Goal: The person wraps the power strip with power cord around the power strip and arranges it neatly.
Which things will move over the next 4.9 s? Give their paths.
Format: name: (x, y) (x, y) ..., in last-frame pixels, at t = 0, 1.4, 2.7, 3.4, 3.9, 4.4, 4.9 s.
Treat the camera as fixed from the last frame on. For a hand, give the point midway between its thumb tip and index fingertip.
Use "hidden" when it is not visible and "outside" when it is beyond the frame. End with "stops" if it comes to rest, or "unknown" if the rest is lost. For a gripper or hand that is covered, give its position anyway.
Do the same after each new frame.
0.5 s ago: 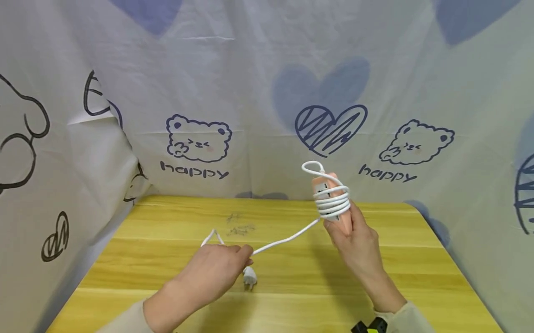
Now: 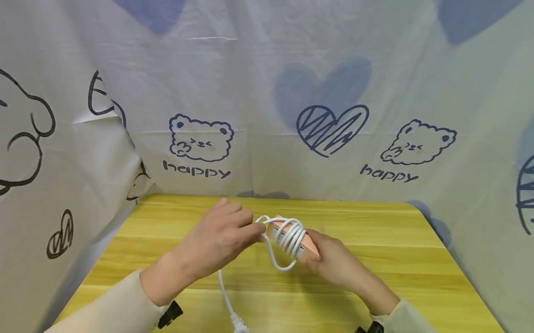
pink power strip with white cord: (293, 239) (285, 235) (303, 216) (326, 204) (294, 246) (282, 285) (286, 278)
left hand: (261, 234) (275, 226) (271, 238) (248, 240) (258, 234) (271, 228) (278, 233)
right hand: (299, 241) (294, 233) (303, 225) (328, 215) (303, 249) (291, 281) (293, 273)

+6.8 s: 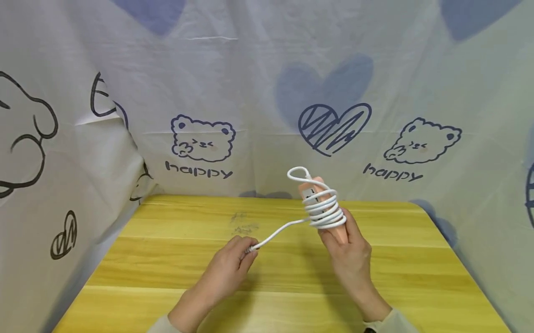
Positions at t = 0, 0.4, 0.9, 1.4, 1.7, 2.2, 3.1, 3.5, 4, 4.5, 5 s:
pink power strip with white cord: (324, 209) (300, 231) (284, 291) (287, 255) (297, 245) (294, 255) (295, 263) (298, 261) (292, 265) (290, 263) (294, 266)
right hand: (321, 216) (305, 235) (288, 283) (291, 253) (298, 244) (292, 256) (294, 255) (296, 258) (293, 260) (291, 260) (295, 264)

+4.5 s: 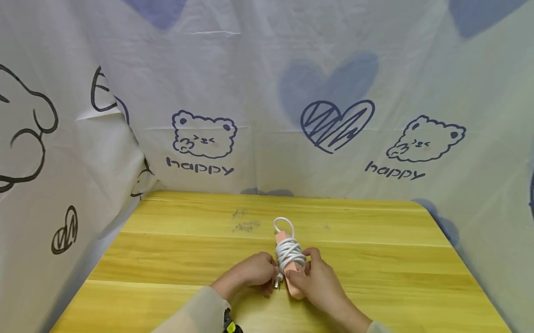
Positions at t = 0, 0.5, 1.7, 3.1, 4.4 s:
pink power strip with white cord: (290, 261) (295, 264) (299, 264) (291, 259) (273, 263)
left hand: (274, 271) (276, 258) (277, 265) (284, 273) (271, 252)
right hand: (292, 258) (296, 261) (300, 256) (292, 258) (288, 270)

